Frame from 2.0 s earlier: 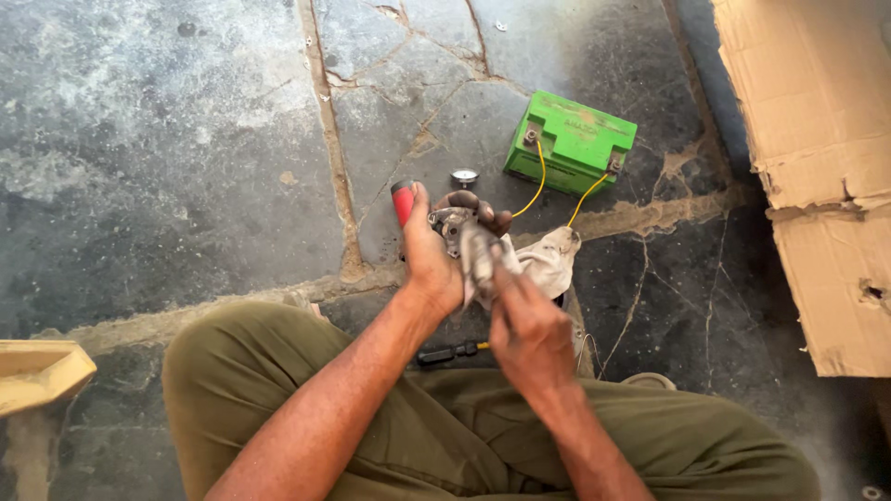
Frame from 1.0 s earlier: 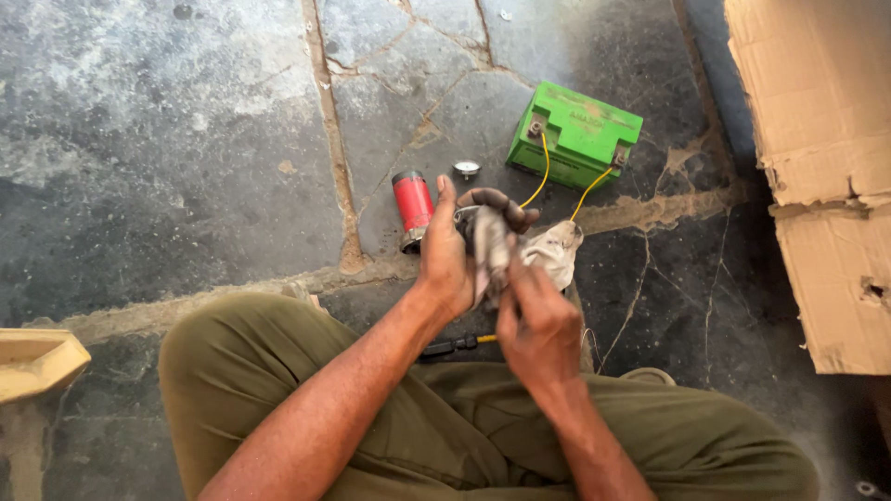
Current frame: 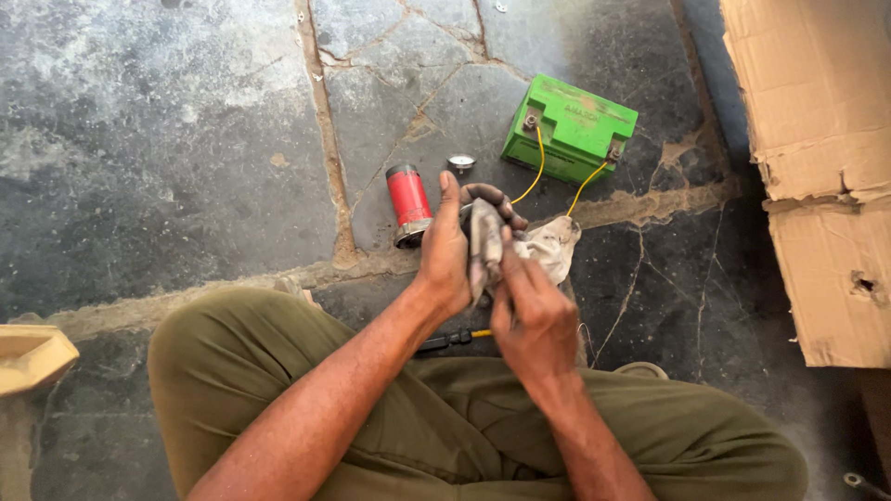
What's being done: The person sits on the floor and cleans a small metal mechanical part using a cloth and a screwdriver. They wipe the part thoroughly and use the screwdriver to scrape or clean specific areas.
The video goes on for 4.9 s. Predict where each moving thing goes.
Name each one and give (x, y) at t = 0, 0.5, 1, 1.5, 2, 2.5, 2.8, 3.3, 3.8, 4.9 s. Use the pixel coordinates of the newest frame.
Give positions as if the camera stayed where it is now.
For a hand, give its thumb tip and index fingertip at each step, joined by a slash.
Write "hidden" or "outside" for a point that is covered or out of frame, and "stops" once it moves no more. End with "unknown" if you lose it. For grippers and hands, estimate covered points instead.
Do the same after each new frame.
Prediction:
triangular metal end plate: (468, 220) (467, 222) (466, 220) (500, 240) (460, 202) (456, 194) (459, 207) (467, 233) (490, 233) (481, 229)
dirty white cloth: (523, 246) (522, 248) (553, 228) (562, 218) (534, 224) (518, 225) (543, 219) (541, 238) (540, 234) (544, 253)
green-handled screwdriver: hidden hidden (585, 271) (585, 269) (640, 273) (675, 279) hidden hidden hidden hidden
left hand: (439, 179)/(490, 202) (437, 179)/(490, 201) (455, 172)/(489, 189) (544, 250)/(541, 224) (487, 192)/(494, 195) (491, 176)/(489, 174) (541, 251)/(546, 225) (508, 219)/(512, 195) (538, 236)/(533, 214) (464, 176)/(520, 178)
right hand: (504, 286)/(500, 232) (500, 289)/(495, 240) (562, 247)/(587, 236) (568, 253)/(570, 242) (616, 253)/(627, 250) (650, 265)/(662, 288) (525, 270)/(549, 245) (559, 250)/(636, 198) (534, 264)/(535, 235) (520, 271)/(524, 212)

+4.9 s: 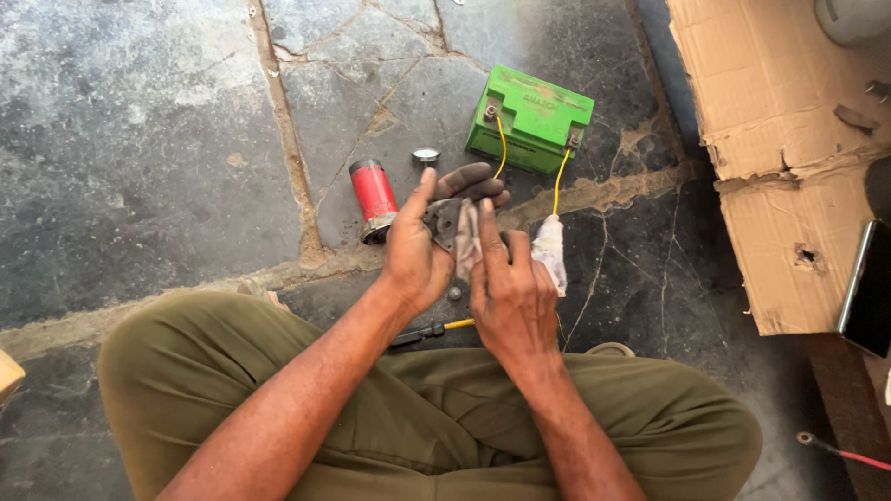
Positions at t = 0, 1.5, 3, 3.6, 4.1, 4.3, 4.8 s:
triangular metal end plate: (445, 223) (446, 224) (427, 251) (455, 309) (425, 272) (433, 264) (479, 284)
dirty white cloth: (508, 244) (494, 233) (612, 243) (592, 243) (579, 244) (585, 241) (602, 253)
green-handled screwdriver: hidden hidden (661, 332) (639, 343) (619, 354) (608, 337) (624, 329)
left hand: (426, 169)/(481, 171) (417, 172)/(481, 181) (415, 208)/(439, 214) (389, 289)/(470, 260) (350, 244)/(440, 237) (370, 235)/(453, 234) (446, 254)/(507, 251)
right hand: (486, 263)/(487, 203) (477, 263)/(468, 216) (637, 324)/(635, 314) (584, 309)/(581, 308) (603, 373)/(631, 340) (594, 354)/(613, 328) (616, 345)/(643, 318)

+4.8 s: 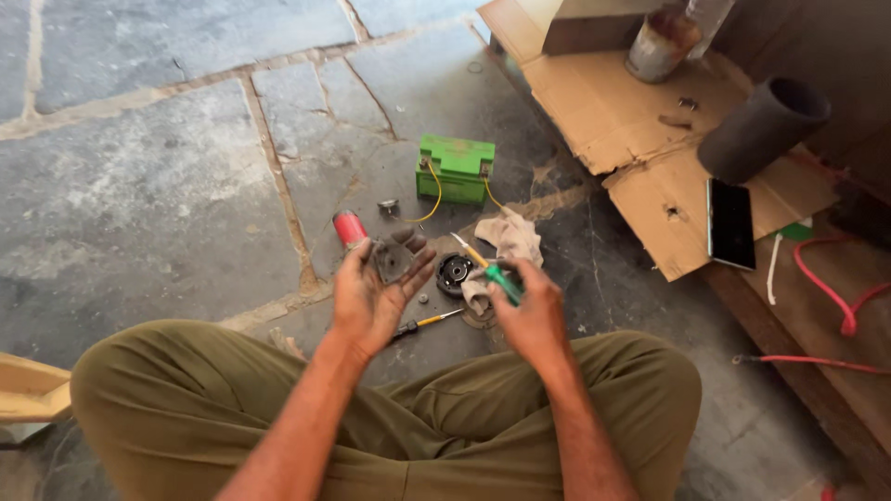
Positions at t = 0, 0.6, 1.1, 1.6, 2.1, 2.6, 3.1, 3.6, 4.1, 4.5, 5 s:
triangular metal end plate: (391, 260) (372, 254) (376, 250) (401, 249) (388, 265) (432, 283) (456, 279) (453, 274) (439, 264) (424, 270) (400, 257)
green-handled screwdriver: (493, 273) (454, 284) (436, 309) (435, 291) (451, 280) (454, 301) (472, 298) (467, 291) (457, 285) (439, 278) (432, 286)
left hand: (365, 240)/(405, 236) (341, 232)/(386, 234) (348, 230)/(391, 235) (374, 230)/(403, 233) (359, 244)/(387, 242) (396, 250)/(433, 264) (292, 316)/(282, 313) (231, 305)/(226, 307) (271, 282)/(269, 289) (406, 246)/(445, 258) (377, 237)/(411, 230)
right hand: (492, 286)/(502, 262) (430, 285)/(445, 271) (412, 301)/(422, 291) (412, 282)/(418, 254) (425, 272)/(442, 249) (427, 305)/(445, 270) (443, 297)/(466, 266) (441, 293)/(460, 261) (426, 292)/(447, 259) (411, 283)/(431, 251) (409, 276)/(417, 256)

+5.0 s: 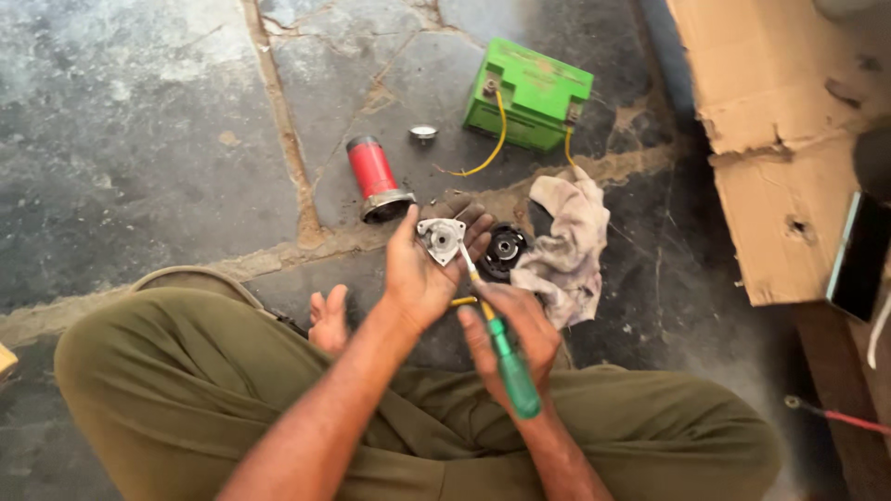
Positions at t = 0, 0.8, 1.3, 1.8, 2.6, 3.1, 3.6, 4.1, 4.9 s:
triangular metal end plate: (441, 239) (427, 224) (425, 229) stops
green-handled screwdriver: (500, 338) (471, 331) (465, 315) (451, 295) (440, 295) (443, 292) (441, 293) stops
left hand: (412, 204)/(462, 204) (399, 195)/(438, 190) (387, 195)/(434, 197) (390, 198)/(433, 199) (389, 201)/(431, 203) stops
right hand: (468, 310)/(485, 287) (462, 446)/(462, 282) (464, 346)/(470, 295) (449, 337)/(454, 291) (438, 339)/(444, 295) stops

